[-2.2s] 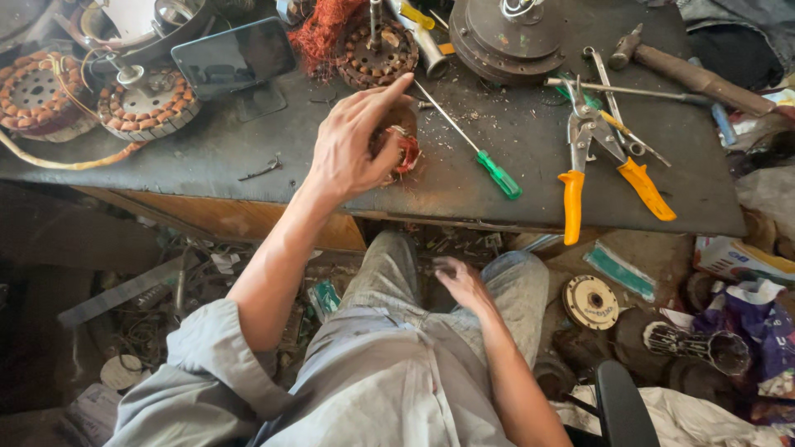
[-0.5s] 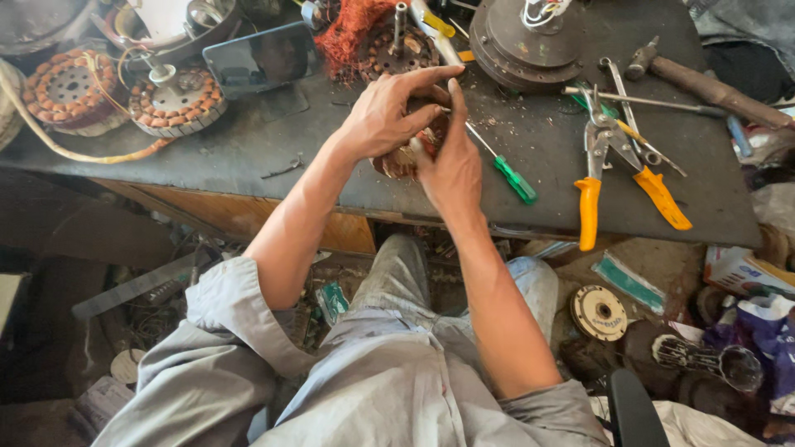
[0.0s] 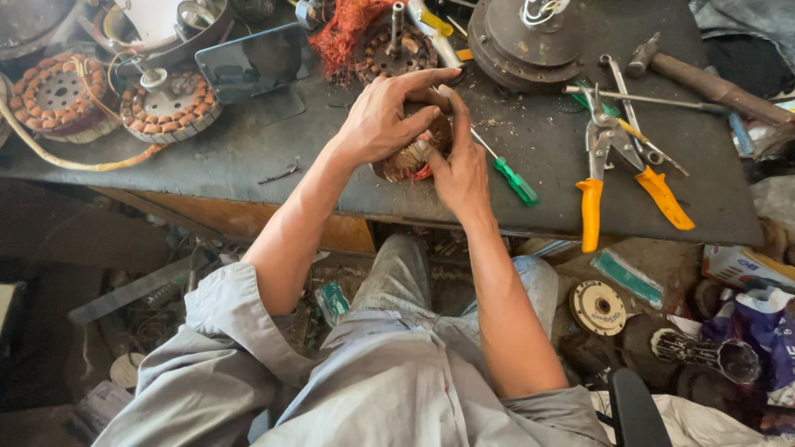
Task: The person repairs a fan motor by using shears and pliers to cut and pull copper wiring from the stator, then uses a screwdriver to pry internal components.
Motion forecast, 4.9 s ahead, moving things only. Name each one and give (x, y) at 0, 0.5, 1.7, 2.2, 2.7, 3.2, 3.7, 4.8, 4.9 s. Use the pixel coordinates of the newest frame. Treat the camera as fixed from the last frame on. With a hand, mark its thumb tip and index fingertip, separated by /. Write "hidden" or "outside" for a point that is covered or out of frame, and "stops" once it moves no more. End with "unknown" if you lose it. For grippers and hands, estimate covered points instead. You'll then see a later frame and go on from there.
small rusty stator with copper windings: (409, 145) (400, 152) stops
left hand: (430, 115)/(455, 65) (412, 124)/(425, 82) (411, 127)/(423, 89) (407, 121)/(420, 85) (406, 122)/(420, 85) (405, 121)/(417, 85) (404, 122)/(416, 86) (409, 124)/(421, 87) (409, 125)/(421, 88)
right hand: (421, 142)/(451, 87) (436, 166)/(458, 113) (430, 194)/(431, 185) (436, 194)/(438, 185) (436, 194)/(437, 186) (433, 195)/(434, 186) (416, 203)/(415, 182) (406, 208)/(397, 192) (401, 213)/(393, 197)

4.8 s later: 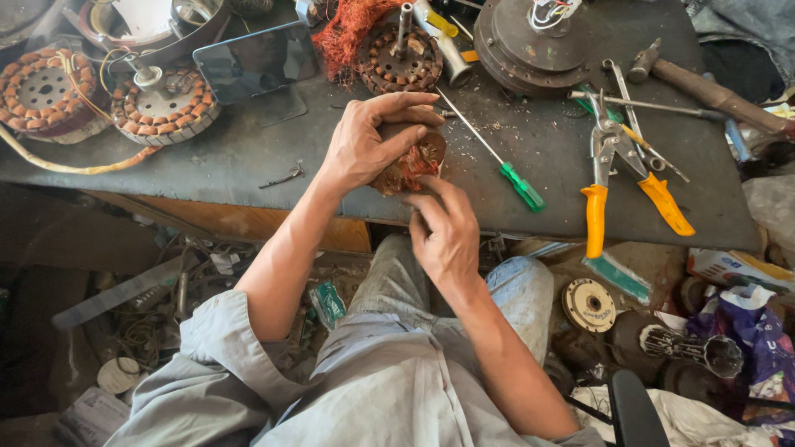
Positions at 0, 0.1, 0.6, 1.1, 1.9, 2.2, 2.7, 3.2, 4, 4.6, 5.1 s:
small rusty stator with copper windings: (407, 160) (408, 160) (408, 160) (408, 160) (407, 159) (407, 151) (411, 143) (415, 148) (411, 151) (400, 150) (395, 137)
left hand: (421, 130)/(434, 93) (421, 131)/(434, 94) (422, 132)/(435, 94) (421, 132)/(434, 95) (421, 128)/(431, 92) (422, 109)/(431, 76) (431, 96)/(438, 67) (434, 101)/(444, 70) (417, 111)/(427, 81) (407, 106)/(415, 81) (397, 108)/(401, 67)
right hand: (415, 213)/(407, 198) (410, 218)/(403, 202) (401, 228)/(399, 202) (393, 240)/(390, 217) (431, 210)/(447, 171) (408, 174)/(454, 105) (427, 131)/(444, 95) (428, 136)/(442, 105) (453, 135)/(447, 122) (613, 182)/(640, 159) (576, 209)/(633, 168)

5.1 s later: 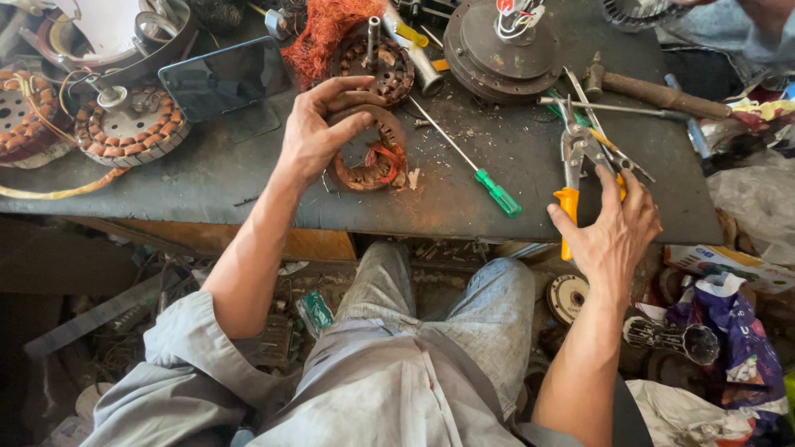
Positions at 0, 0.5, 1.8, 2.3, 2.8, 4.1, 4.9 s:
small rusty stator with copper windings: (369, 149) (379, 141) (373, 162) (371, 162) (367, 164) (371, 161) (365, 166)
yellow-handled metal shears: (588, 171) (588, 171) (588, 171) (579, 174) (598, 202) (472, 285) (405, 267)
left hand: (369, 120)/(371, 80) (383, 106)/(405, 82) (374, 181)/(374, 108) (367, 181)/(387, 125) (364, 178)/(383, 129) (355, 165)/(359, 91) (354, 181)/(363, 101)
right hand: (551, 211)/(602, 169) (551, 212)/(601, 171) (550, 209)/(591, 175) (557, 227)/(606, 161) (589, 235)/(631, 181) (491, 335)/(457, 281) (432, 293)/(399, 278)

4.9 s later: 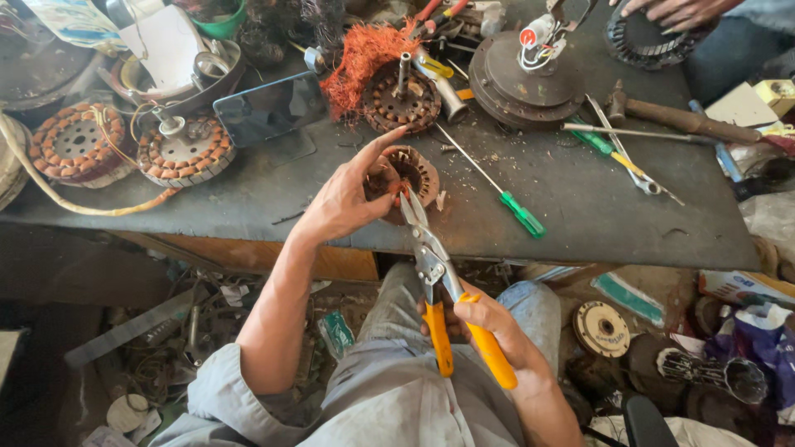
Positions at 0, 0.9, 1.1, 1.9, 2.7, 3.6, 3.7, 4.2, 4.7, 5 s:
yellow-handled metal shears: (439, 278) (417, 274) (414, 277) (420, 275) (458, 276) (434, 275) (432, 274) (476, 264) (470, 284) (461, 292)
left hand: (390, 196)/(402, 122) (387, 195)/(389, 126) (387, 194)/(391, 124) (382, 193)/(393, 124) (387, 199)/(397, 127) (386, 195)/(381, 120) (386, 196)/(379, 119) (394, 192)/(385, 121) (396, 201)/(417, 127) (401, 198)/(421, 122)
right hand: (464, 305)/(429, 290) (409, 311)/(414, 262) (409, 311)/(400, 269) (412, 310)/(408, 271) (442, 318)/(437, 269) (433, 311)/(423, 287) (430, 310)/(424, 285) (465, 306)/(462, 242) (461, 328)/(461, 268) (455, 334)/(452, 280)

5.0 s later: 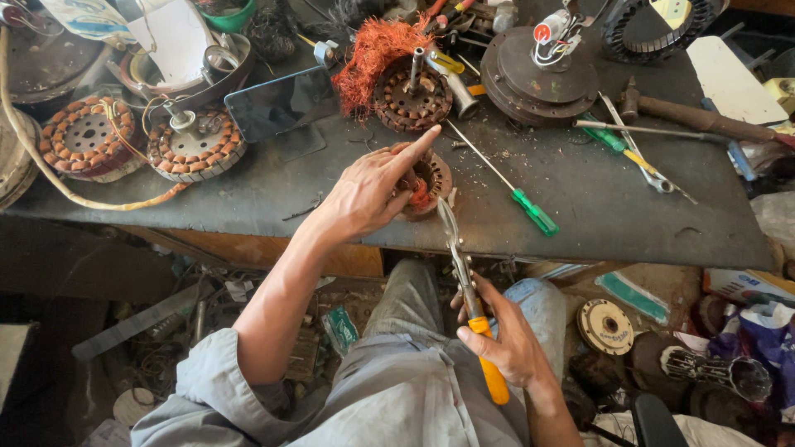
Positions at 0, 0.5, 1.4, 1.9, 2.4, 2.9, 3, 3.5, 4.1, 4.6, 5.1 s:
yellow-handled metal shears: (468, 292) (449, 290) (433, 277) (470, 273) (533, 263) (511, 287) (508, 291) (492, 298) (477, 303) (447, 279) (437, 271)
left hand: (407, 197)/(430, 120) (401, 190)/(399, 109) (397, 200)/(387, 119) (403, 197)/(389, 122) (416, 199)/(423, 124) (440, 167)/(470, 107) (430, 180)/(442, 112) (413, 200)/(431, 137) (405, 183)/(390, 106) (403, 192)/(381, 112) (399, 195)/(382, 120)
right hand: (462, 334)/(458, 280) (465, 331)/(435, 288) (430, 315)/(420, 284) (461, 315)/(453, 259) (510, 307)/(526, 248) (492, 330)/(511, 270) (493, 333)/(509, 271) (480, 338)/(491, 277) (476, 346)/(467, 291) (468, 311)/(432, 293) (447, 306)/(418, 273)

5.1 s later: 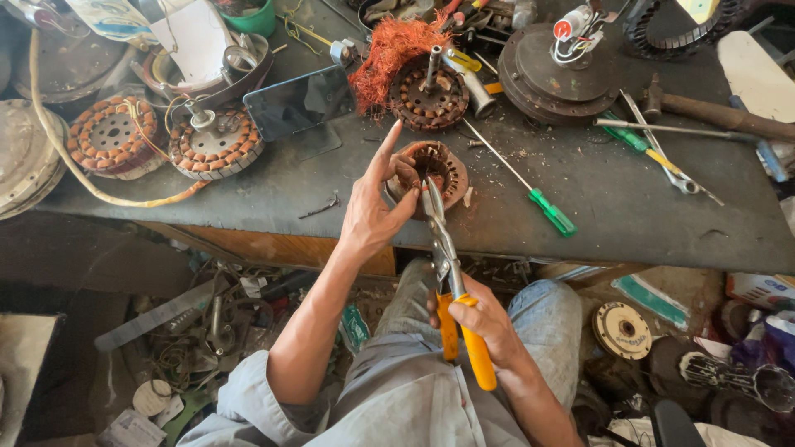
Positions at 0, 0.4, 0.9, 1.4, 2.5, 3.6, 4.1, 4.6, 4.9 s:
yellow-handled metal shears: (448, 272) (456, 293) (524, 280) (497, 295) (458, 274) (442, 275) (451, 281) (452, 278) (474, 281)
left hand: (411, 194)/(394, 119) (422, 204)/(403, 126) (421, 194)/(414, 129) (421, 199)/(441, 129) (416, 191)/(415, 118) (420, 203)/(412, 124) (430, 210)/(424, 128) (430, 211)/(426, 131) (433, 215)/(427, 136)
right hand: (459, 307)/(429, 274) (450, 340)/(436, 275) (510, 321)/(510, 259) (486, 339)/(483, 279) (472, 306)/(441, 276) (443, 311)/(421, 270) (449, 315)/(431, 274) (445, 312)/(438, 266) (460, 312)/(455, 261)

